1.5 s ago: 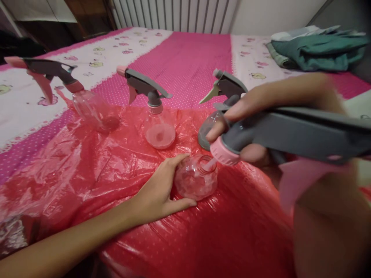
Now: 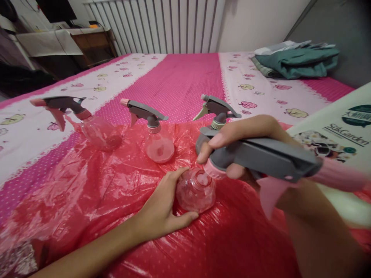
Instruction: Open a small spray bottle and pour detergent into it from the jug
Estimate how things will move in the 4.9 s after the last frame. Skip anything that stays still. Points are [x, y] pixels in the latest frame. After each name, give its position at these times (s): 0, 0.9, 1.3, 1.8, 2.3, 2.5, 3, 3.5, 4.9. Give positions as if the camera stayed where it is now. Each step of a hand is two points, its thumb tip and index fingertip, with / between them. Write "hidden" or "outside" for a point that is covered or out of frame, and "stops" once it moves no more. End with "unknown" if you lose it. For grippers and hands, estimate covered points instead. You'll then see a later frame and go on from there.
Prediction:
grey and pink trigger spray head: [268, 161] [261, 146] [277, 139] [254, 137] [275, 151] [281, 146] [258, 154] [283, 150] [253, 150]
right hand: [203, 177]/[192, 117] [224, 161]/[222, 136] [231, 155]/[235, 118] [223, 158]/[226, 126] [244, 162]/[233, 141] [244, 160]/[237, 132] [229, 175]/[224, 144] [246, 161]/[231, 129] [222, 163]/[220, 141]

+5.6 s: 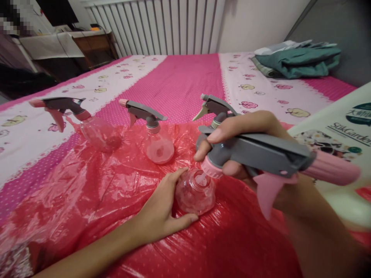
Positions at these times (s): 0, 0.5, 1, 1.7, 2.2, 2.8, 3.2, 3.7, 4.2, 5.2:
grey and pink trigger spray head: [264, 156] [262, 172] [272, 167] [249, 163] [258, 174] [250, 171] [252, 171] [253, 173] [241, 175] [253, 176]
right hand: [220, 166]/[213, 147] [240, 171]/[203, 160] [216, 175]/[214, 154] [215, 171]/[201, 140] [230, 173]/[217, 169] [216, 175]/[213, 160] [214, 172]/[211, 160] [212, 180]/[209, 157] [216, 178]/[199, 166] [252, 174]/[208, 161]

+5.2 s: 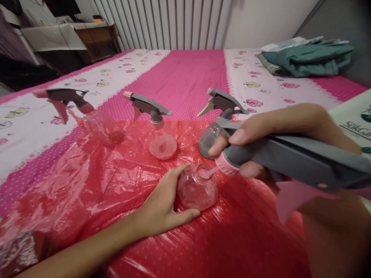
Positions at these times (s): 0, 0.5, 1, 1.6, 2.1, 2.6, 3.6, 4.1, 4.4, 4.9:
grey and pink trigger spray head: hidden [285, 149] [283, 151] [269, 154] [291, 150] hidden [292, 152] hidden hidden [264, 156]

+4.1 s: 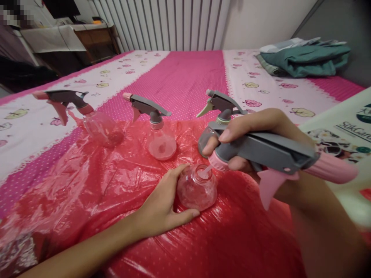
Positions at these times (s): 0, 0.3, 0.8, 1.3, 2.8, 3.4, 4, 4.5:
grey and pink trigger spray head: hidden [291, 153] [258, 155] [283, 158] hidden [267, 162] [249, 156] [284, 155]

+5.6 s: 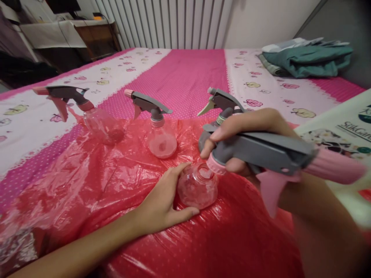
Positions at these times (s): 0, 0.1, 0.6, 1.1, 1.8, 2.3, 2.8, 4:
grey and pink trigger spray head: [265, 153] [253, 155] [272, 160] [266, 153] hidden [255, 154] [326, 145] [266, 151]
clear pink spray bottle body: [197, 186] [197, 186] [197, 186] [197, 186] [197, 187] [201, 186] [208, 184] [204, 186]
left hand: [199, 211]/[191, 165] [200, 212]/[192, 165] [198, 211]/[190, 164] [199, 211]/[190, 165] [199, 211]/[190, 164] [202, 209]/[194, 164] [208, 203]/[200, 163] [205, 207]/[197, 164]
right hand: [222, 164]/[213, 144] [219, 166]/[207, 149] [235, 155]/[214, 146] [212, 176]/[194, 127] [262, 165]/[255, 126] [227, 161]/[219, 148] [255, 158]/[275, 139] [238, 164]/[232, 143]

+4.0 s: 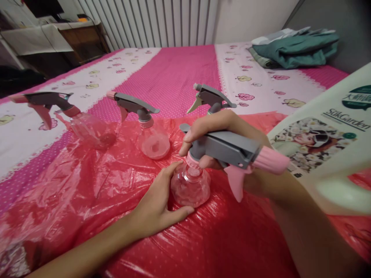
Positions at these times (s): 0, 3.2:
clear pink spray bottle body: [190, 186] [181, 189]
left hand: [192, 208]/[182, 164] [184, 214]/[174, 167]

